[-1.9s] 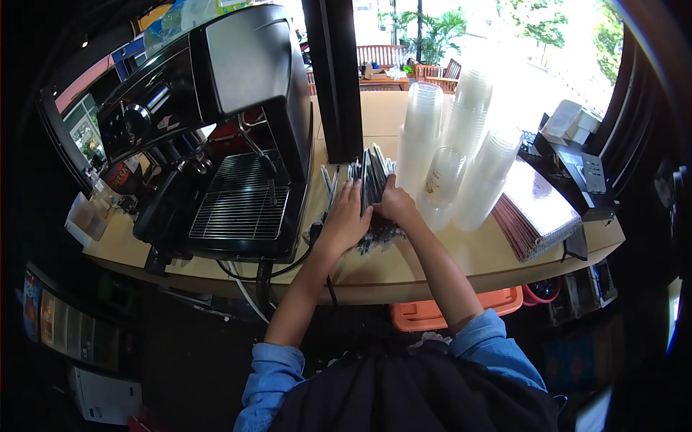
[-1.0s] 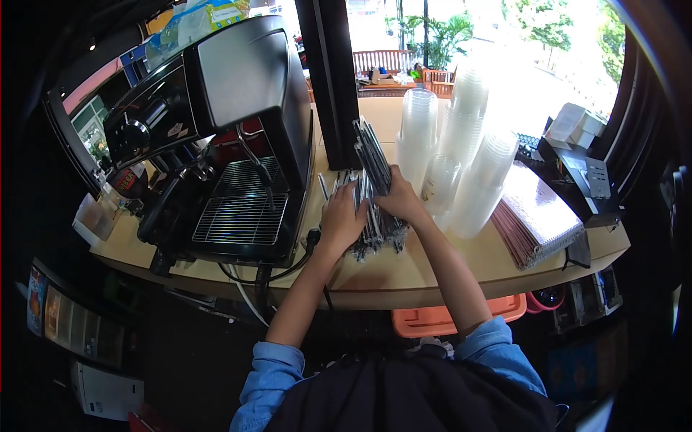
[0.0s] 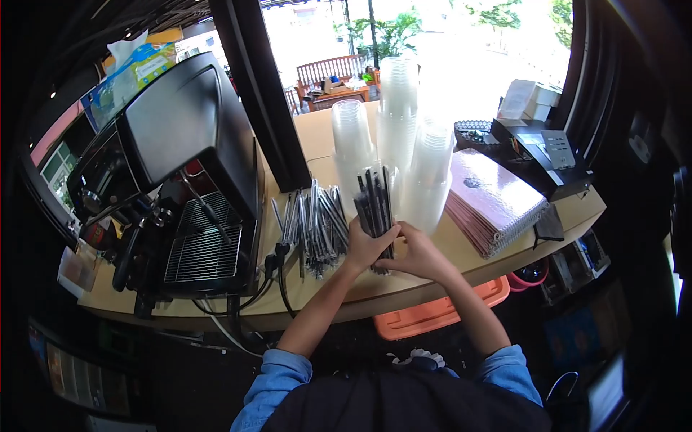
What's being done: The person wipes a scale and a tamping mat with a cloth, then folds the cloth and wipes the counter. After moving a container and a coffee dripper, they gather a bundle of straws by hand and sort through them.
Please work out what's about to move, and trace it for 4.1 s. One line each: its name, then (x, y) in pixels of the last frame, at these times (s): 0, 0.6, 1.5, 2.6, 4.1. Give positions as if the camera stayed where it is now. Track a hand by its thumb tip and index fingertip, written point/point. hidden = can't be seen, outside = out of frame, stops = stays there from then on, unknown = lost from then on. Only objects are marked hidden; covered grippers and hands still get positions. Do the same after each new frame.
bundle of wrapped black straws: (376, 214) (381, 245) (365, 222) (330, 247) outside
left hand: (396, 227)/(391, 222) (402, 250)/(397, 241) (392, 254)/(389, 244) (366, 277)/(358, 258) outside
right hand: (383, 259)/(386, 222) (363, 215)/(350, 192) (376, 241)/(383, 217) (361, 257)/(373, 257) outside

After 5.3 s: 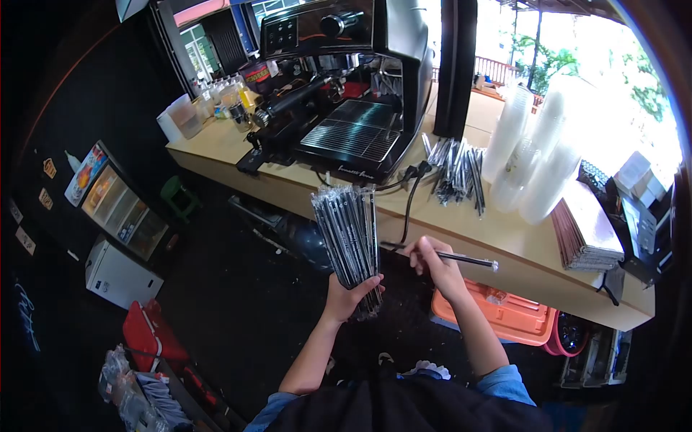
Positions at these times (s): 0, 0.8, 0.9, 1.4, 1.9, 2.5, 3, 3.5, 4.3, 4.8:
bundle of wrapped black straws: (351, 246) (412, 247) (420, 247) (445, 257) (447, 265) (424, 257) (424, 240) (452, 245) (459, 260) (426, 245)
right hand: (422, 237)/(406, 242) (463, 238)/(456, 251) (487, 235)/(476, 245) (470, 255)/(472, 252) (475, 258)/(477, 255) (491, 254)/(486, 258) (479, 291)/(483, 279) (480, 270)/(483, 262) (485, 254)/(489, 261) (511, 274)/(516, 265)

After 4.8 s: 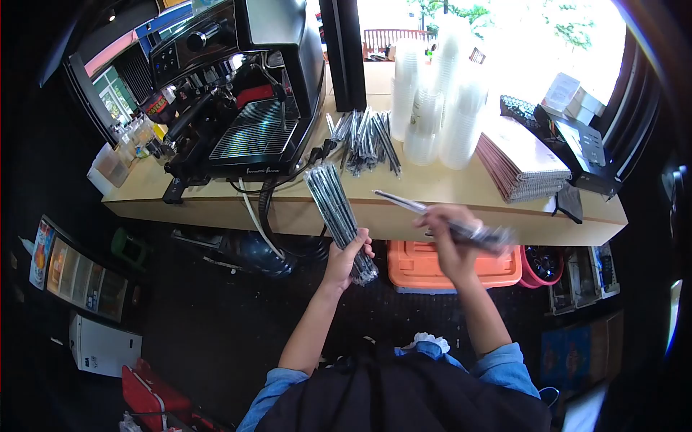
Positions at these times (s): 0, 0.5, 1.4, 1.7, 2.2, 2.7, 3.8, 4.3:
bundle of wrapped black straws: (339, 219) (349, 210) (380, 230) (380, 230) (378, 227) (387, 230) (382, 234) (378, 232)
left hand: (364, 232)/(367, 232) (373, 232)/(376, 227) (399, 266)/(401, 257) (396, 264)/(401, 252) (397, 260)/(401, 251) (405, 264)/(407, 256) (401, 263)/(408, 253) (400, 256)/(404, 251)
right hand: (425, 221)/(427, 210) (389, 259)/(383, 241) (397, 209)/(401, 212) (402, 203)/(401, 208) (445, 178)/(434, 191) (393, 210)/(400, 209) (404, 203)/(396, 207) (419, 185)/(416, 198)

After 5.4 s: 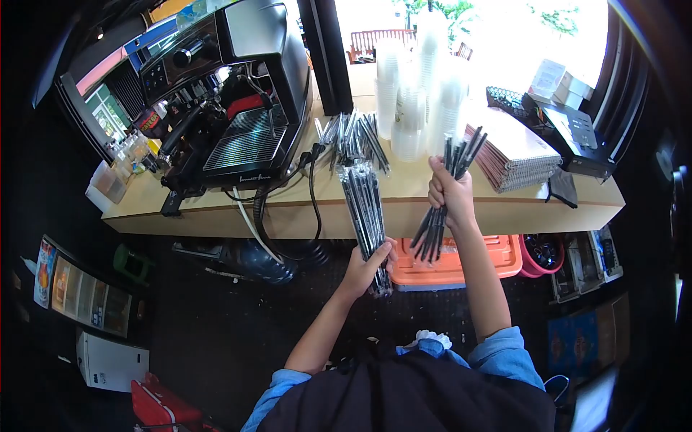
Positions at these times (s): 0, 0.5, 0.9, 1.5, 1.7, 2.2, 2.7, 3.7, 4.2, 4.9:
bundle of wrapped black straws: (368, 221) (370, 229) (376, 230) (363, 225) (368, 228) (339, 219) (334, 212) (370, 227) (364, 227) (371, 228)
left hand: (387, 243)/(393, 244) (391, 252)/(400, 246) (395, 254)/(399, 246) (386, 249)/(392, 246) (389, 252)/(396, 250) (354, 226)/(367, 228) (357, 224)/(365, 224) (396, 255)/(401, 249) (386, 247)/(395, 245) (388, 252)/(398, 252)
right hand: (436, 158)/(437, 163) (391, 203)/(400, 209) (382, 208)/(393, 210) (415, 175)/(409, 184) (388, 201)/(394, 202) (396, 246)/(384, 229) (387, 262)/(376, 248) (372, 217)/(390, 212) (387, 194)/(389, 204) (378, 207)/(391, 208)

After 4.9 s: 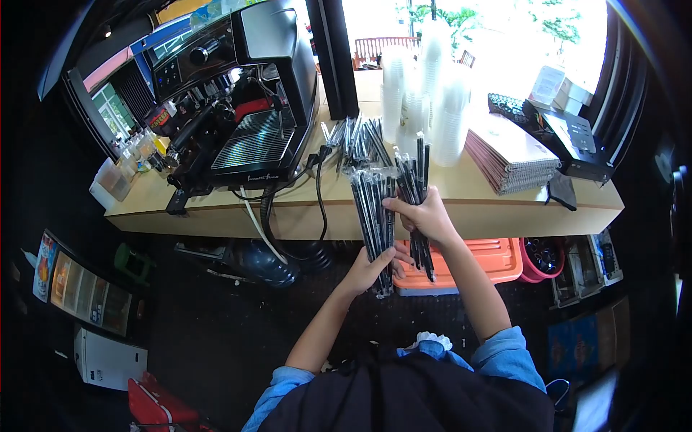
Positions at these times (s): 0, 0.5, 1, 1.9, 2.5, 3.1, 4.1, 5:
bundle of wrapped black straws: (377, 225) (364, 222) (381, 224) (405, 216) (405, 219) (409, 221) (405, 225) (413, 225)
left hand: (394, 248)/(403, 248) (383, 238)/(390, 239) (395, 242)/(404, 243) (397, 244)/(407, 246) (393, 238)/(405, 239) (400, 245)/(410, 256) (394, 241)/(406, 241) (377, 234)/(395, 241)
right hand: (386, 203)/(398, 205) (412, 178)/(408, 182) (388, 207)/(399, 208) (393, 203)/(404, 196) (400, 195)/(401, 199) (390, 209)/(402, 205) (393, 207)/(396, 200) (387, 208)/(395, 199)

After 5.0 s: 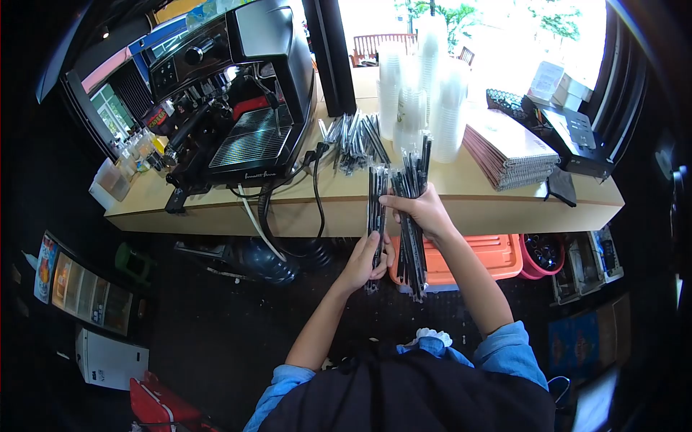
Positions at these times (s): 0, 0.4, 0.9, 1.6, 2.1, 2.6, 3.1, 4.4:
bundle of wrapped black straws: (409, 221) (408, 222) (382, 236) (409, 223) (410, 220) (407, 225) (404, 226) (366, 208)
left hand: (373, 230)/(391, 237) (377, 230)/(391, 232) (361, 219)/(379, 236) (380, 225)/(391, 232) (376, 221)/(392, 231) (377, 224)/(387, 225) (382, 230)/(393, 236) (392, 239)/(375, 213)
right hand: (383, 204)/(390, 195) (385, 201)/(393, 198) (376, 241)/(373, 223) (391, 195)/(385, 184) (397, 191)/(401, 187) (389, 204)/(393, 185) (387, 203)/(394, 196) (345, 212)/(353, 206)

